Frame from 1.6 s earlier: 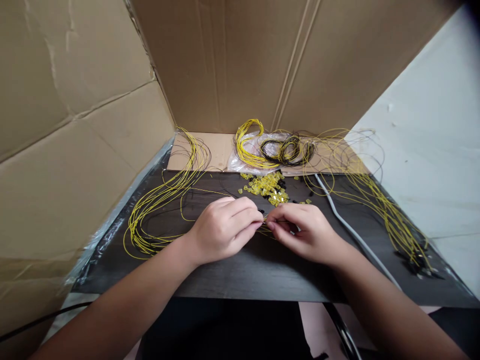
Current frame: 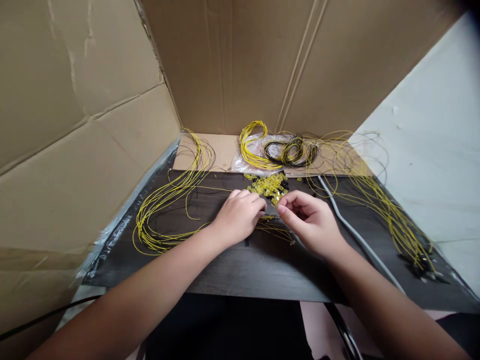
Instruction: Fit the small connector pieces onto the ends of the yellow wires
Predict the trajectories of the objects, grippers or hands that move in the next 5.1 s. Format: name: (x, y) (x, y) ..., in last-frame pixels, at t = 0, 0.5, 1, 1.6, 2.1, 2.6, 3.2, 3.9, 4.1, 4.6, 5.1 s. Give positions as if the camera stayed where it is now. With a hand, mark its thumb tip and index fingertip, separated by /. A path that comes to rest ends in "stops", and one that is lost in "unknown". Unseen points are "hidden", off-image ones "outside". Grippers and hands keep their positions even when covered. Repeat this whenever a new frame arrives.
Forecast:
small black connector housing: (266, 208) (267, 207) (273, 216) (272, 217) (267, 210) (270, 212) (270, 212) (270, 212) (271, 213) (269, 215) (266, 218)
thin yellow and black wire pair: (276, 206) (277, 209) (280, 210) (278, 215) (281, 215) (279, 215) (279, 215) (279, 215) (279, 216) (277, 216) (275, 219)
left hand: (263, 212)/(263, 211) (266, 209)/(268, 201) (277, 224)/(277, 214) (276, 226)/(274, 215) (269, 213)/(268, 207) (271, 216)/(270, 210) (271, 214)/(270, 209) (270, 215)/(269, 209) (270, 215)/(269, 210) (270, 220)/(271, 213) (271, 223)/(271, 216)
right hand: (278, 209)/(279, 212) (282, 211)/(282, 215) (285, 212)/(285, 215) (278, 219)/(279, 220) (285, 221)/(288, 223) (281, 221)/(285, 222) (282, 223)/(283, 224) (283, 224)/(284, 226) (283, 222)/(284, 226) (281, 222)/(277, 219) (280, 224)/(279, 222)

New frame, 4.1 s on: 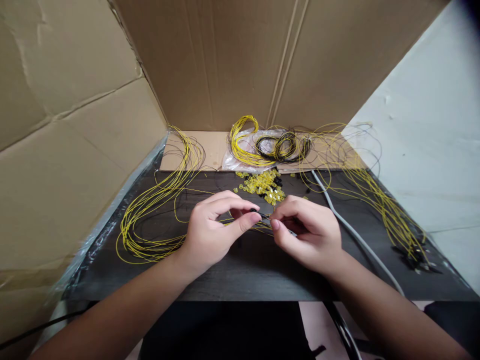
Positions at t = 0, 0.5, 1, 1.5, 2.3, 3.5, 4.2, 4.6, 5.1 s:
small black connector housing: (260, 214) (259, 216) (255, 219) (256, 221) (255, 218) (257, 222) stops
left hand: (259, 217)/(258, 211) (260, 222)/(260, 215) (260, 225)/(259, 218) (261, 228)/(260, 220) (259, 225)/(256, 219) (262, 229)/(260, 223) (263, 232)/(259, 224) (257, 229)/(257, 222) (257, 231)/(258, 223)
right hand: (273, 224)/(274, 228) (272, 224)/(266, 221) (270, 225)/(269, 224) (268, 233)/(267, 220) (271, 231)/(267, 225) (275, 222)/(276, 224) (272, 228)/(275, 232) (269, 227)/(271, 232) (274, 225)/(275, 228)

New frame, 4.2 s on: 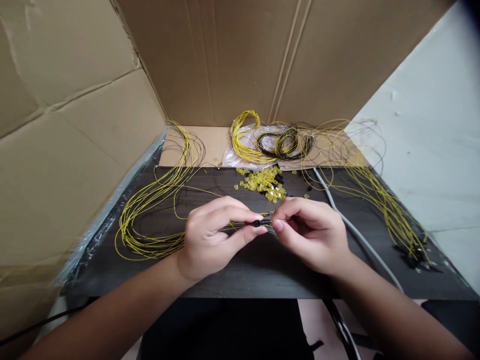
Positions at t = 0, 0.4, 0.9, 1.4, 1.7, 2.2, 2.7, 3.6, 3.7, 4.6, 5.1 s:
small black connector housing: (260, 223) (259, 223) (258, 224) (257, 222) (257, 225) (258, 230) (259, 231) (232, 205) (233, 205) (240, 205) (245, 206)
thin yellow and black wire pair: (271, 221) (269, 222) (271, 220) (267, 221) (268, 223) (270, 229) (271, 228) (272, 218) (270, 217) (259, 217) (259, 218)
left hand: (264, 230)/(261, 222) (259, 227)/(259, 220) (258, 229)/(259, 221) (257, 227)/(258, 218) (257, 230)/(258, 222) (258, 233)/(257, 226) (260, 235)/(260, 229) (238, 205)/(236, 203) (239, 207)/(237, 205) (252, 222)/(256, 224) (255, 224)/(254, 223)
right hand: (274, 226)/(277, 230) (271, 225)/(272, 230) (275, 223)/(277, 226) (272, 228)/(269, 223) (273, 226)/(269, 225) (277, 232)/(273, 230) (277, 230)/(273, 231) (276, 226)/(275, 225) (276, 225)/(273, 224) (266, 222)/(259, 222) (265, 225)/(262, 229)

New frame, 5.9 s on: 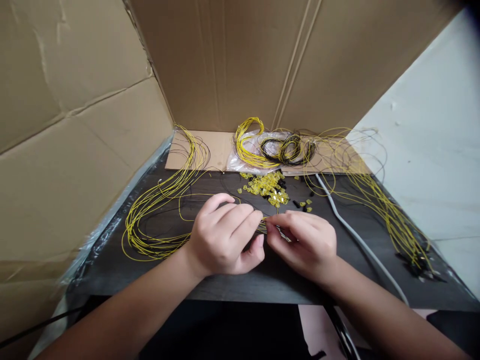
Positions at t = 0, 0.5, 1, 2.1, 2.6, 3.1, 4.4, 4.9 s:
left hand: (260, 234)/(263, 216) (255, 224)/(262, 220) (255, 225)/(263, 221) (258, 224)/(263, 224) (261, 225)/(265, 224) (256, 225)/(260, 224) (255, 227)/(258, 227) (255, 226)/(261, 223)

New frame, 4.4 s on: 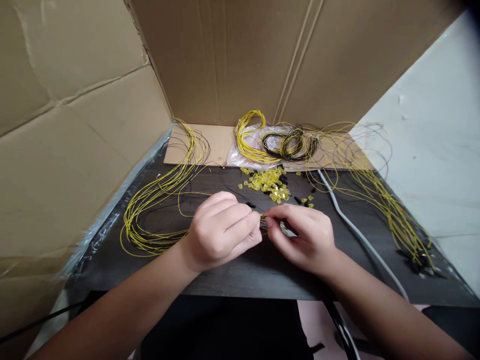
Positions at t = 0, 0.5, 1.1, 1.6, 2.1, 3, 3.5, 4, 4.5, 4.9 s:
thin yellow and black wire pair: (263, 215) (264, 217) (264, 216) (262, 215) (265, 214) (264, 215) (263, 214) (264, 215) (271, 201) (270, 199)
left hand: (256, 224)/(259, 223) (256, 222)/(262, 219) (256, 223)/(265, 212) (256, 218)/(260, 217) (255, 218)/(262, 214) (257, 223)/(263, 215) (255, 219)/(260, 218) (254, 223)/(261, 217) (248, 205)/(246, 206) (250, 207)/(252, 201)
right hand: (269, 225)/(266, 221) (269, 225)/(269, 226) (270, 225)/(268, 227) (268, 224)/(264, 222) (269, 222)/(267, 223) (268, 224)/(266, 223) (267, 224)/(266, 223) (270, 223)/(268, 223) (273, 207)/(273, 208) (274, 205)/(271, 206)

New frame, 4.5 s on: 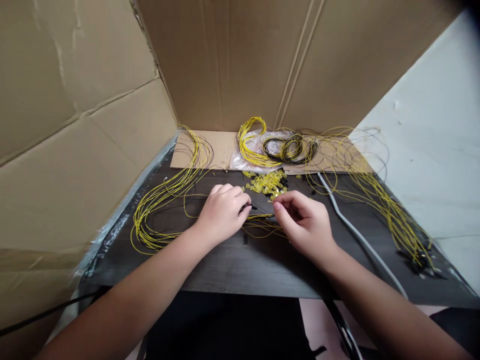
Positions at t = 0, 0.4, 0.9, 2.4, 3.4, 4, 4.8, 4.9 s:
small black connector housing: (252, 207) (252, 207) hidden (264, 209) (267, 214) stops
thin yellow and black wire pair: (272, 202) (271, 200) (270, 199) (270, 204) (278, 215) stops
left hand: (250, 206)/(249, 207) (252, 209)/(254, 202) (253, 207)/(263, 198) (268, 217)/(268, 208) (262, 220)/(270, 210) stops
right hand: (274, 208)/(274, 208) (274, 206)/(272, 207) (272, 204)/(271, 205) (272, 211)/(271, 211) (282, 218)/(287, 225) (283, 222)/(289, 228) stops

